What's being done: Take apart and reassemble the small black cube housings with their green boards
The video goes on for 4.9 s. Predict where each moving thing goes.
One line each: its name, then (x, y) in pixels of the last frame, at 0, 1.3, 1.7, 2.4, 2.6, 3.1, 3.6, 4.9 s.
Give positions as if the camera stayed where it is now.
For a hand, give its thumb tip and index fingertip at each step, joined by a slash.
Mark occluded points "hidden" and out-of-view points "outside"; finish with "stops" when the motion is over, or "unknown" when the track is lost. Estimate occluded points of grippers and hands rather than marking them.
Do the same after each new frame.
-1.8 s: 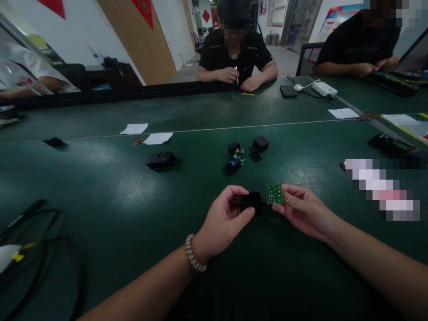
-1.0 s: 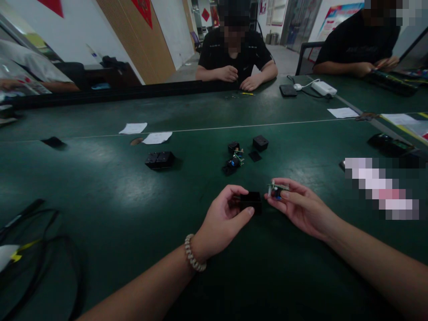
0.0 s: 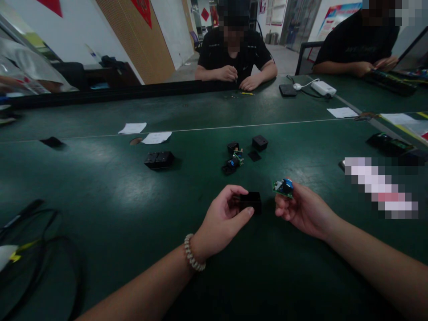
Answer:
small green circuit board: (284, 188) (278, 190) (277, 194) (285, 204) (287, 204) (287, 202) (281, 197) (281, 200)
right hand: (284, 179)/(281, 194) (282, 199)/(279, 187) (272, 210)/(274, 183) (266, 218)/(292, 200) (267, 218)/(293, 201) (269, 213)/(289, 198) (270, 209)/(271, 186) (283, 188)/(286, 201)

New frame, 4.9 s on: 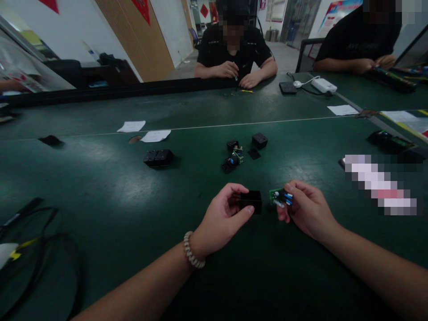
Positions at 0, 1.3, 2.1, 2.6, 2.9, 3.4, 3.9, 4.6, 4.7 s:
small green circuit board: (281, 198) (276, 182) (278, 182) (274, 184) (273, 184) (273, 185) (274, 183) (277, 178) (278, 177)
left hand: (255, 210)/(250, 194) (255, 211)/(250, 195) (256, 211)/(251, 195) (255, 212)/(250, 195) (255, 212)/(251, 195) (256, 214)/(250, 194) (256, 219)/(252, 197) stops
right hand: (283, 185)/(285, 199) (282, 184)/(286, 188) (281, 188)/(282, 178) (276, 193)/(283, 182) (274, 195)/(280, 181) (274, 195)/(281, 182) (275, 193)/(282, 180) (282, 185)/(278, 174) (280, 186)/(275, 178)

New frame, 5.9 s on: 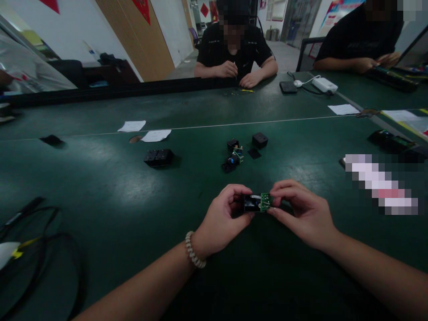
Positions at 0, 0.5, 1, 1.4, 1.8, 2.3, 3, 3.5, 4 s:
right hand: (271, 209)/(271, 200) (273, 208)/(267, 196) (273, 210)/(267, 198) (271, 210)/(265, 198) (269, 212)/(264, 201) stops

